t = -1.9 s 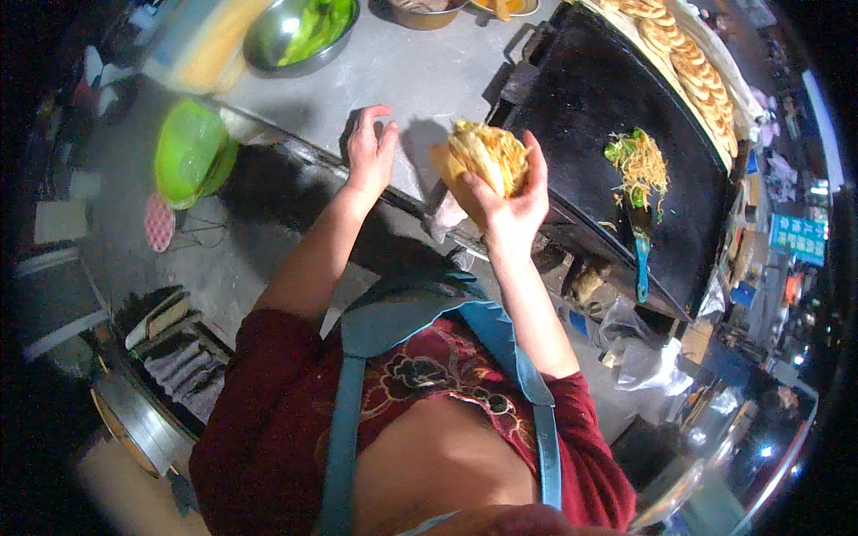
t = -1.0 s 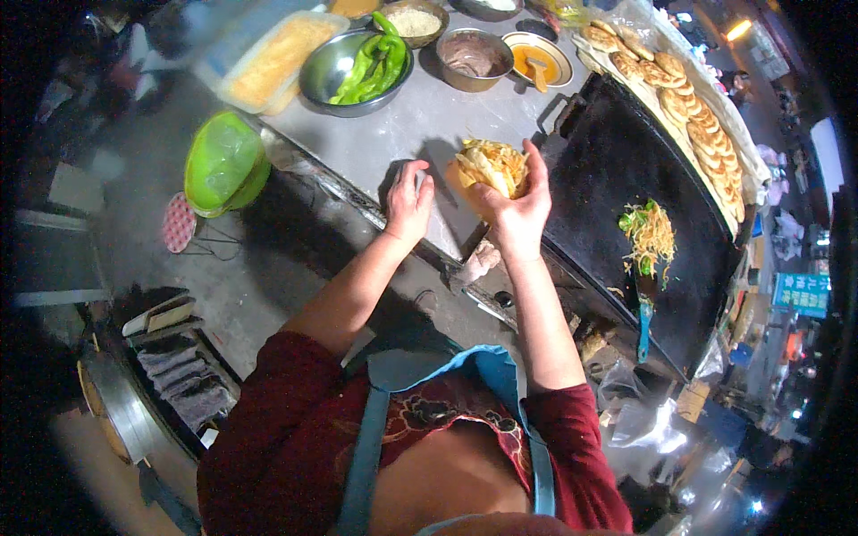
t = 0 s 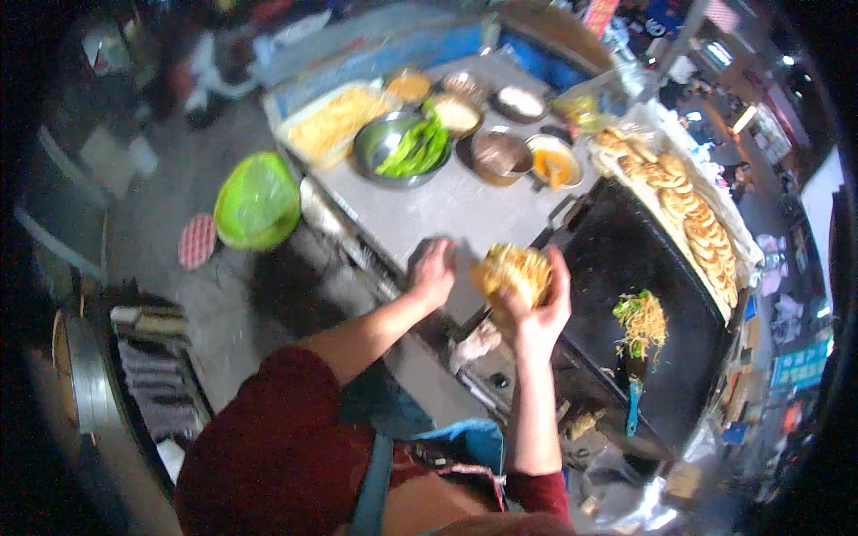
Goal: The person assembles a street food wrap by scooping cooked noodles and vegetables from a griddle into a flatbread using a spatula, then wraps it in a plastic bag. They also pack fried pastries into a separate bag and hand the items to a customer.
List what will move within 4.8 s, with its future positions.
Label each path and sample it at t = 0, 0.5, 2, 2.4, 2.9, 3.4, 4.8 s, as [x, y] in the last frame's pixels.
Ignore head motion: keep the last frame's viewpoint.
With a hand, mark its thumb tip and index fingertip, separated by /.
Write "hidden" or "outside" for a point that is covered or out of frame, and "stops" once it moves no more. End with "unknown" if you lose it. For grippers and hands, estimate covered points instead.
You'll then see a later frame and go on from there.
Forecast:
stuffed flatbread in paper sleeve: [511, 277] [409, 116] [412, 129] stops
left hand: [452, 261]/[449, 248] [436, 251]/[435, 243] [411, 239]/[414, 227] [401, 230]/[410, 219] [498, 443]/[491, 441] [505, 473]/[495, 480] [599, 501]/[600, 499]
right hand: [504, 290]/[548, 252] [411, 128]/[439, 93] [451, 186]/[460, 187] [435, 381]/[466, 367] outside/[541, 510] [471, 526]/[462, 524] outside

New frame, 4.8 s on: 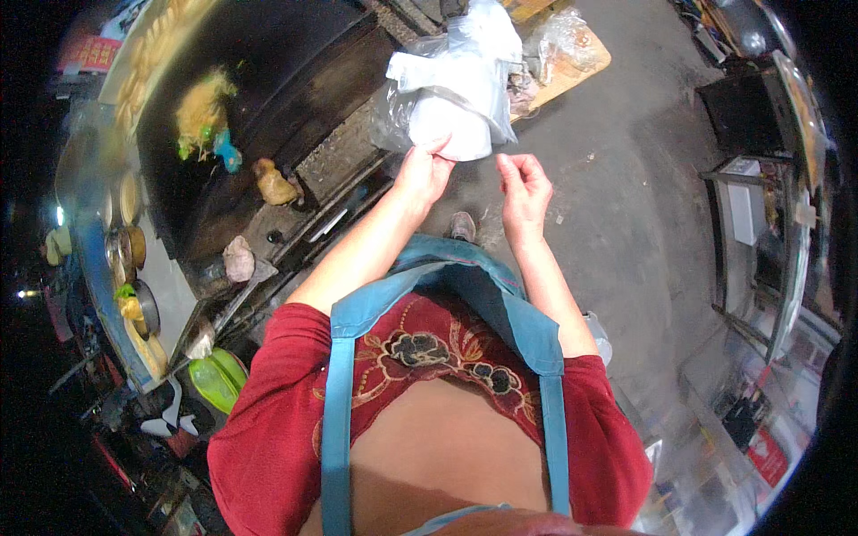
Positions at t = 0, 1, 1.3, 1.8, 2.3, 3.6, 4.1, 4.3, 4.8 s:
clear plastic bag: hidden [445, 113] [448, 115] [442, 132] [461, 208] [337, 277] [328, 272] [332, 270] [376, 247]
left hand: [440, 131]/[451, 123] [429, 140]/[430, 135] [450, 120]/[454, 128] [455, 158]/[464, 171] [430, 179]/[442, 182] [295, 268]/[312, 263] [279, 269]/[275, 248] [328, 249]/[325, 215] [324, 267]/[327, 229]
right hand: [493, 160]/[497, 166] [478, 139]/[481, 139] [479, 151]/[482, 152] [472, 136]/[461, 145] [478, 213]/[481, 211] [358, 284]/[343, 253] [358, 282]/[338, 251] [340, 305]/[320, 284] [396, 190]/[385, 180]

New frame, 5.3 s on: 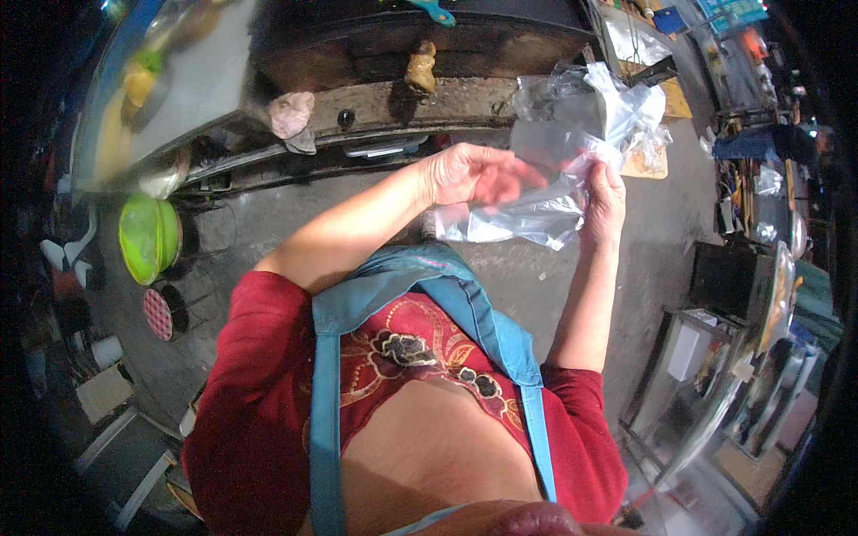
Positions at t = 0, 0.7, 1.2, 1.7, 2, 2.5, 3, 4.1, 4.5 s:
clear plastic bag: [523, 201] [534, 162] [497, 155] [467, 151] [394, 205] [243, 211] [203, 138] [128, 160] [115, 159]
left hand: [510, 152]/[536, 184] [475, 122]/[519, 135] [491, 152]/[499, 154] [387, 98]/[393, 100] [363, 137]/[368, 141] [250, 178]/[268, 166] [217, 121]/[233, 114] [123, 158]/[136, 144] [113, 155]/[123, 140]
right hand: [598, 165]/[578, 152] [480, 145]/[486, 98] [525, 130]/[535, 125] [534, 178]/[540, 176] [393, 192]/[393, 139] [253, 166]/[255, 161] [212, 106]/[204, 95] [151, 92]/[139, 59] [152, 92]/[152, 74]

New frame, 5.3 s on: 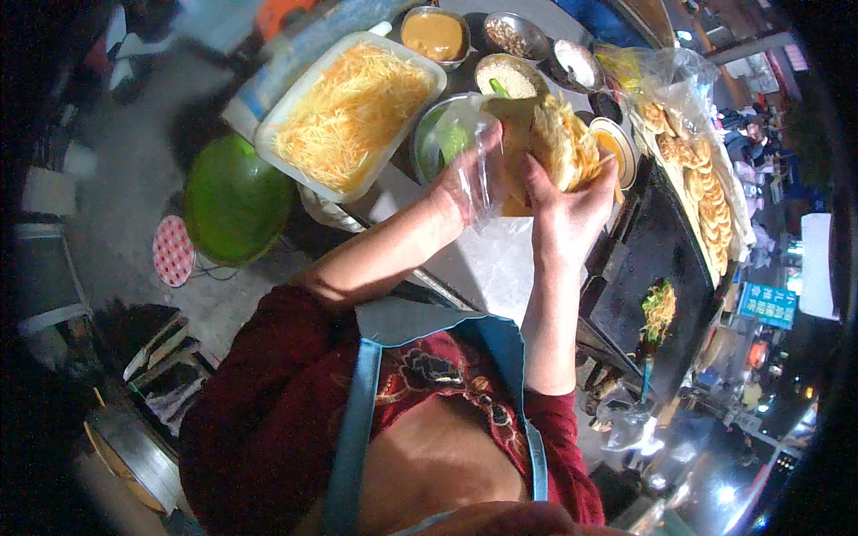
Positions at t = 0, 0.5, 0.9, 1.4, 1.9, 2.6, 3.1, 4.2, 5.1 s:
stuffed flatbread in paper sleeve: [543, 151] [552, 252] [541, 234] [552, 187] [528, 172] [525, 214] [520, 196] [474, 147] [474, 147]
clear plastic bag: [485, 181] [500, 233] [544, 225] [556, 192] [540, 176] [542, 212] [536, 182] [482, 134] [482, 134]
left hand: [489, 120]/[531, 122] [526, 228]/[546, 225] [520, 203]/[540, 208] [514, 159]/[538, 154] [490, 151]/[511, 149] [493, 179]/[531, 182] [471, 172]/[502, 162] [444, 241]/[458, 237] [457, 256]/[463, 258]
right hand: [530, 151]/[579, 140] [557, 181]/[542, 166] [661, 221]/[682, 203] [563, 274]/[554, 277] [602, 283]/[658, 250] [606, 204]/[619, 186] [608, 113]/[610, 114] [537, 224]/[552, 199] [538, 282]/[541, 276]

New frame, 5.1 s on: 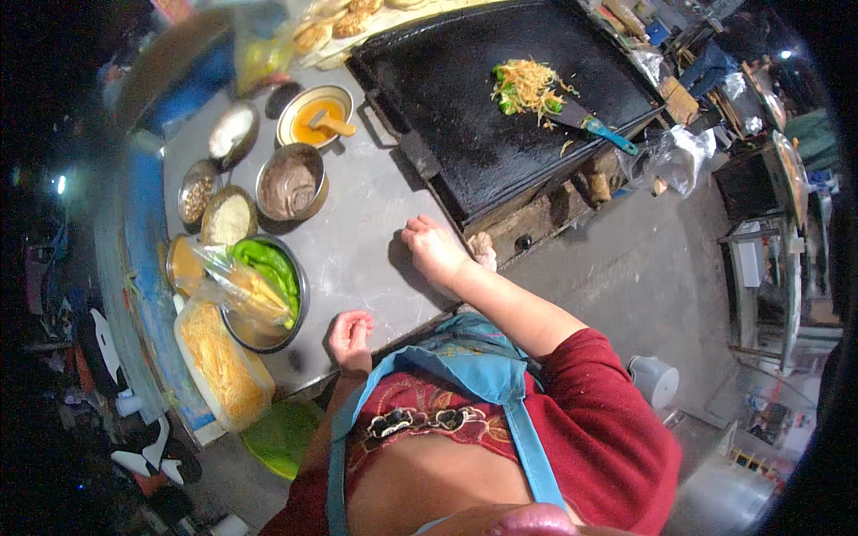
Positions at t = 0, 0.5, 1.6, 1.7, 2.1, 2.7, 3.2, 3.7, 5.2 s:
blue-handled spatula: [593, 126] [593, 126] [572, 87] [564, 74] [543, 75] [569, 85] [569, 81] [564, 77] [584, 122]
pile of noodles and green peppers: [527, 88] [527, 88] [527, 93] [532, 93] [532, 102] [537, 103] [541, 109] [557, 112] [550, 97]
right hand: [418, 248]/[413, 244] [564, 113]/[559, 92] [590, 88]/[580, 81] [584, 74]/[573, 67] [558, 77]/[549, 73] [587, 87]/[583, 83] [591, 81]/[578, 72] [589, 75]/[573, 63] [612, 135]/[609, 124]

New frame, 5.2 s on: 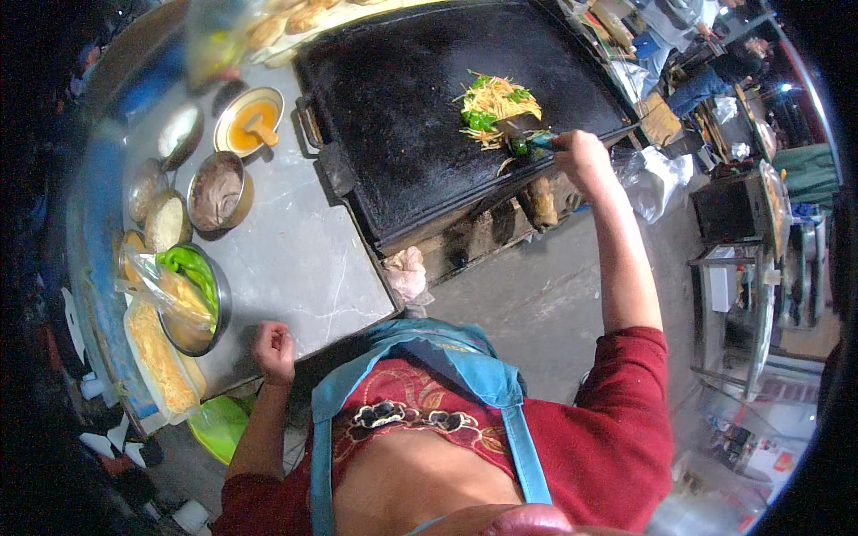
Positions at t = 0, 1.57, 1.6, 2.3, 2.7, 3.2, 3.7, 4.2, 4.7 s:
blue-handled spatula: [534, 137] [580, 149] [574, 148] [568, 158] [543, 124] [577, 124] [335, 260] stops
left hand: [285, 336]/[284, 331] [288, 329]/[287, 326] [288, 330]/[287, 326] [288, 330]/[287, 326] [288, 330]/[287, 326] [293, 326]/[290, 321] [299, 322]/[295, 315] [277, 311]/[278, 308] [491, 318]/[489, 286]
right hand: [566, 153]/[564, 141] [573, 183]/[589, 152] [577, 182]/[591, 151] [576, 190]/[589, 159] [582, 113]/[555, 101] [602, 155]/[603, 126] [365, 278]/[368, 249] [486, 376]/[499, 359] [535, 328]/[516, 319]

